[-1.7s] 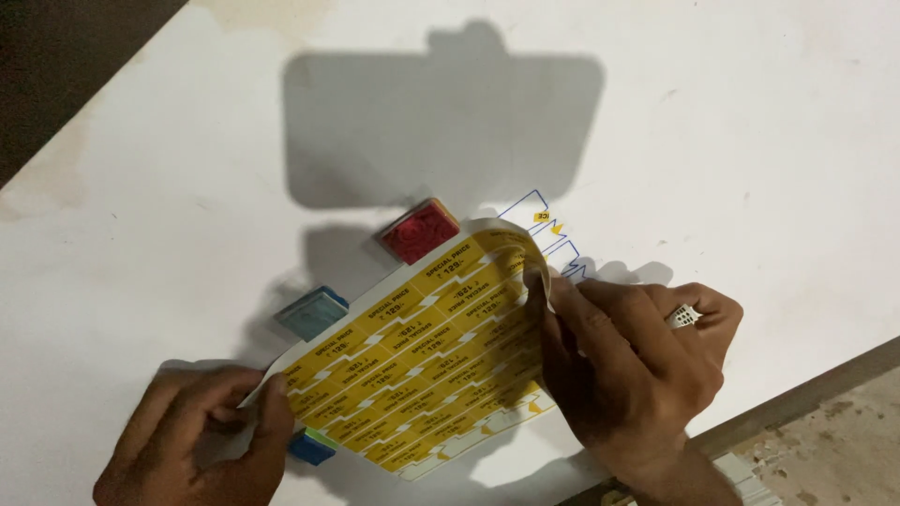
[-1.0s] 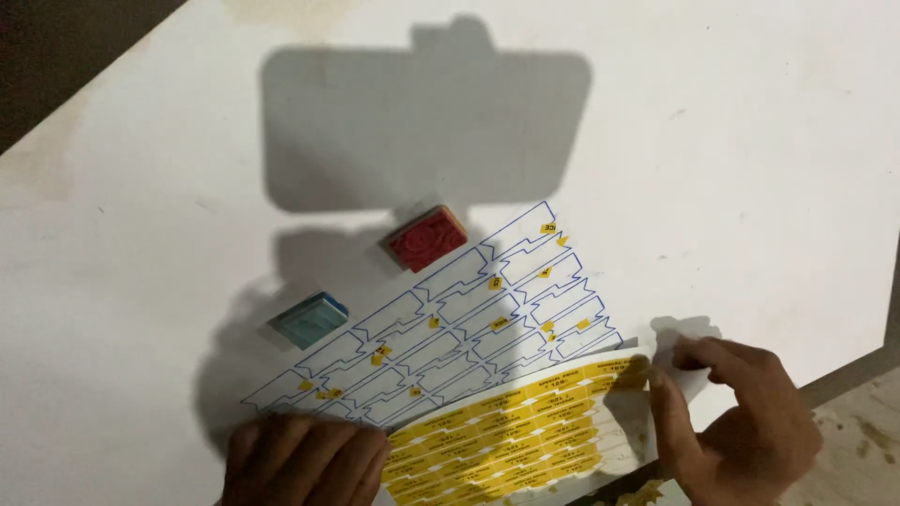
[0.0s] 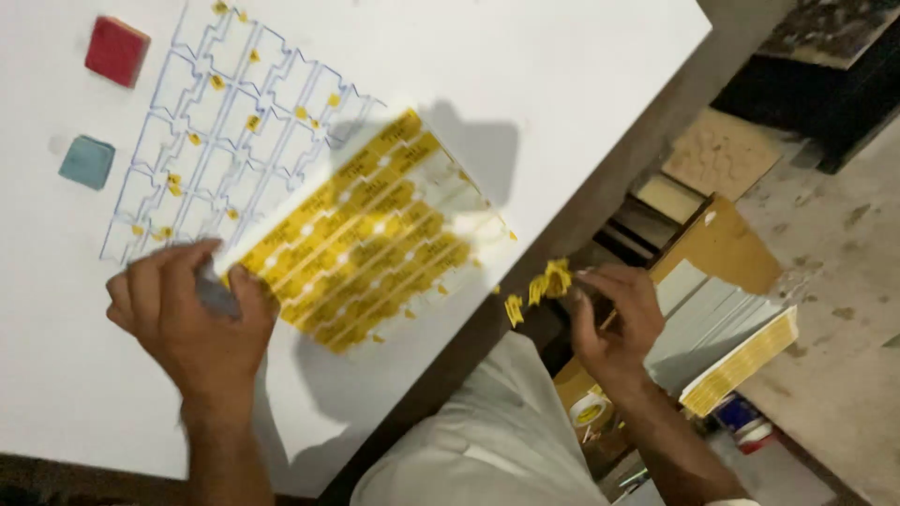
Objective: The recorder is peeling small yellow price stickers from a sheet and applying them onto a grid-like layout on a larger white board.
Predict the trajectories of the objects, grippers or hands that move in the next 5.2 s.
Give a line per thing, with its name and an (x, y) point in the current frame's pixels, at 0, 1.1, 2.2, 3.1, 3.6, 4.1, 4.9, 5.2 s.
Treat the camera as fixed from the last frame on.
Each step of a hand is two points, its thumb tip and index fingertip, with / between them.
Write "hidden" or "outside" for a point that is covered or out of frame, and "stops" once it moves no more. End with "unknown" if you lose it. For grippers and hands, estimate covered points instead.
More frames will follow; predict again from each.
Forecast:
yellow price sticker sheet: (368, 236) hidden (153, 126) outside stops
yellow utility knife: hidden (550, 183) (361, 106) outside outside outside outside outside
left hand: (253, 285)/(232, 263) (90, 464)/(11, 501) (237, 190)/(195, 154) outside outside outside outside outside
right hand: (579, 283)/(584, 273) (546, 207)/(556, 201) (386, 133)/(366, 111) outside outside outside outside outside

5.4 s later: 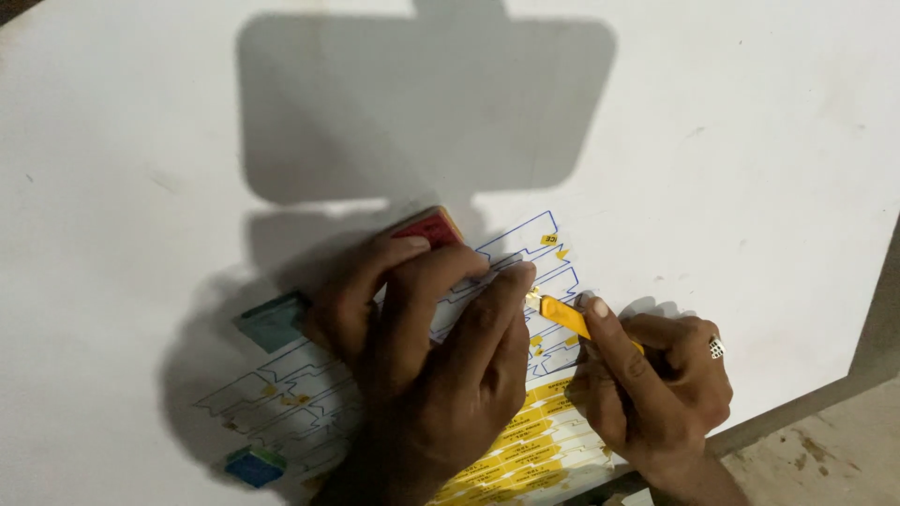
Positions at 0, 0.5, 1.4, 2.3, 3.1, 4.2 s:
yellow price sticker sheet: (532, 450) (532, 450) (507, 432) (486, 438) (470, 434) (470, 434)
yellow utility knife: (579, 323) (575, 318) (598, 365) (715, 329) (702, 312) (593, 288)
left hand: (500, 300)/(522, 276) (530, 292)/(523, 266) (503, 349)/(508, 326) (486, 342)/(493, 332) (463, 347)/(484, 301) (380, 298)/(412, 260)
right hand: (594, 347)/(600, 303) (594, 352)/(596, 291) (615, 366)/(600, 358) (664, 338)/(675, 317) (583, 296)/(594, 293) (531, 281)/(531, 258)

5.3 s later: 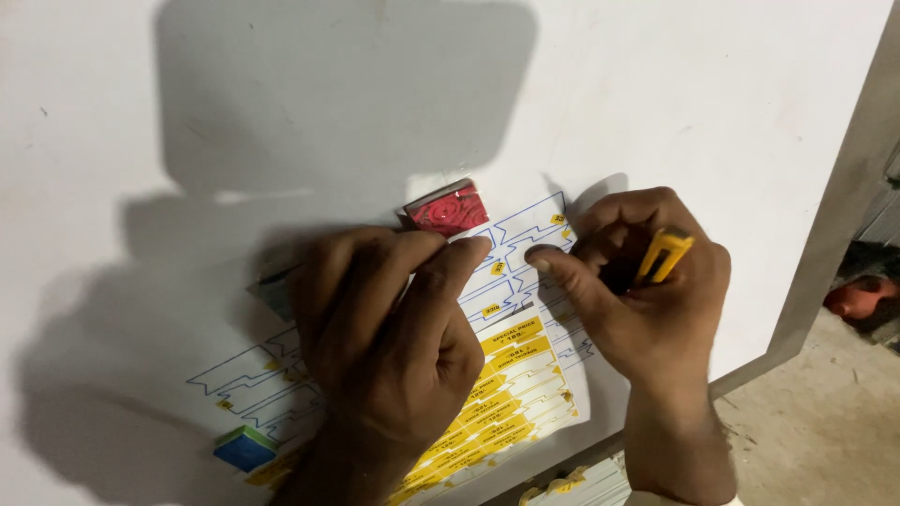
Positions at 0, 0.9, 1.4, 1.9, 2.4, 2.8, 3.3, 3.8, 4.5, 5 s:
yellow price sticker sheet: (471, 415) (471, 415) (471, 415) outside outside outside outside outside outside outside
yellow utility knife: (661, 259) outside outside outside outside stops
left hand: (424, 279)/(470, 234) (442, 329)/(508, 308) outside outside outside outside outside outside outside outside
right hand: (537, 253)/(593, 229) (554, 290)/(642, 276) (619, 418)/(612, 395) outside outside outside/(427, 498) outside outside outside outside

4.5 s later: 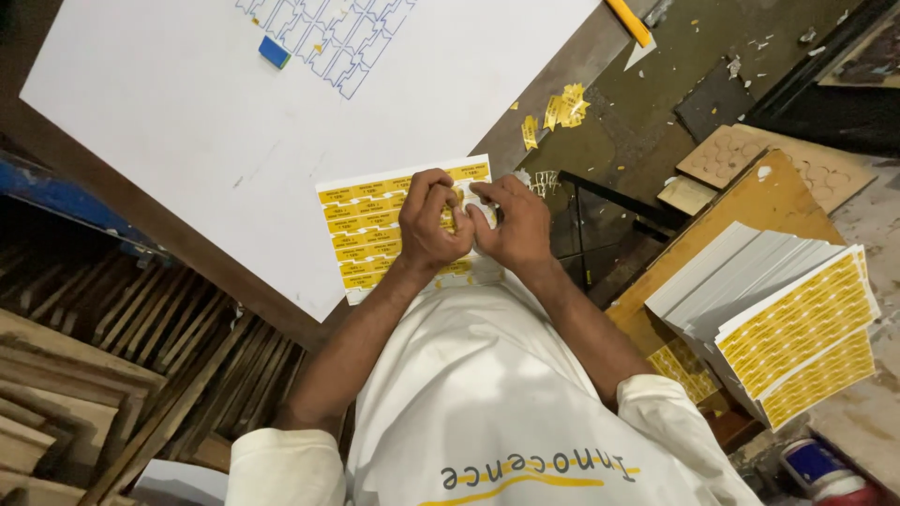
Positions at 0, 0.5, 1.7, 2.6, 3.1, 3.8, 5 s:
yellow price sticker sheet: (405, 229) (406, 229) (410, 226) (408, 231) (411, 224) (407, 227) (412, 200)
small yellow price sticker: (457, 198) (482, 201) hidden hidden hidden hidden hidden
left hand: (454, 209)/(450, 201) (470, 209)/(458, 196) (475, 193)/(483, 181) (482, 185)/(479, 180) (459, 181)/(457, 175) (467, 186)/(463, 176) (450, 204)/(442, 181)
right hand: (472, 209)/(473, 187) (488, 205)/(489, 186) (489, 206)/(483, 189) (488, 197)/(488, 192) (496, 185)/(497, 175) (485, 179)/(485, 180) (489, 241)/(484, 224)

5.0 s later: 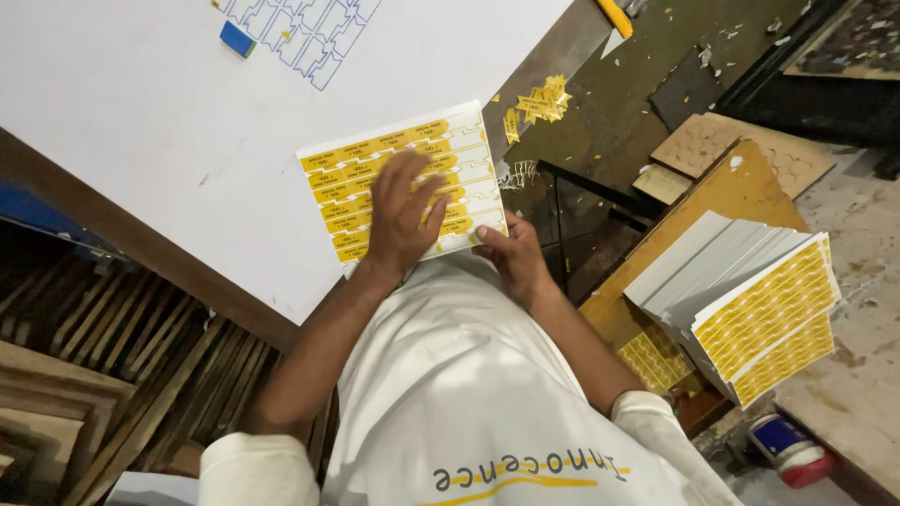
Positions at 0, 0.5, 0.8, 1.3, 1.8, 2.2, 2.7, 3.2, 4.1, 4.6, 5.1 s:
yellow price sticker sheet: (402, 188) (418, 185) (416, 186) (418, 187) (418, 186) (420, 188) (418, 184) (417, 185) (392, 187) (382, 184) (381, 183)
left hand: (442, 194)/(434, 169) (466, 240)/(468, 229) (467, 238)/(468, 228) (471, 236)/(470, 224) (468, 233)/(469, 225) (470, 233)/(470, 225) (471, 232)/(469, 218) (465, 227)/(463, 219) (453, 226)/(444, 195) stops
right hand: (481, 233)/(476, 215) (483, 234)/(483, 214) (479, 235)/(481, 213) (478, 234)/(484, 210) (477, 236)/(485, 210) (479, 233)/(486, 210) (484, 224)/(489, 205) (480, 227)/(486, 206) (464, 209)/(470, 203) (458, 215)/(461, 210) (468, 205)/(474, 206)

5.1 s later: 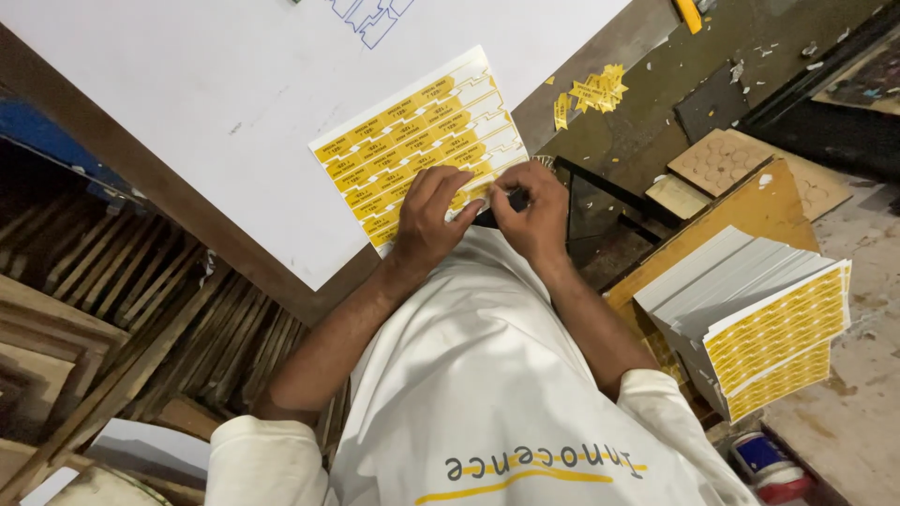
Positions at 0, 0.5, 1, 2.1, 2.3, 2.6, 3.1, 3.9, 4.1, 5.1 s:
yellow price sticker sheet: (422, 150) (441, 146) (450, 147) (384, 123) (384, 123) (384, 123) (384, 123) (384, 123) (384, 123) (411, 122)
small yellow price sticker: (478, 193) (559, 126) (561, 137) hidden hidden hidden hidden hidden hidden hidden
left hand: (477, 201)/(469, 173) (472, 198)/(470, 179) (477, 180)/(478, 169) (480, 237)/(478, 227) (481, 231)/(478, 226) (474, 227)/(475, 225) (426, 209)/(451, 197) (434, 200)/(450, 189) (435, 195)/(448, 176) (433, 167)/(423, 134)
right hand: (495, 186)/(501, 189) (580, 123)/(584, 131) (591, 130)/(588, 140) (490, 242)/(492, 222) (491, 239)/(496, 229) (480, 225)/(486, 222) (564, 92)/(574, 69) (474, 193)/(472, 191) (477, 190)/(475, 191) (583, 120)/(582, 124)

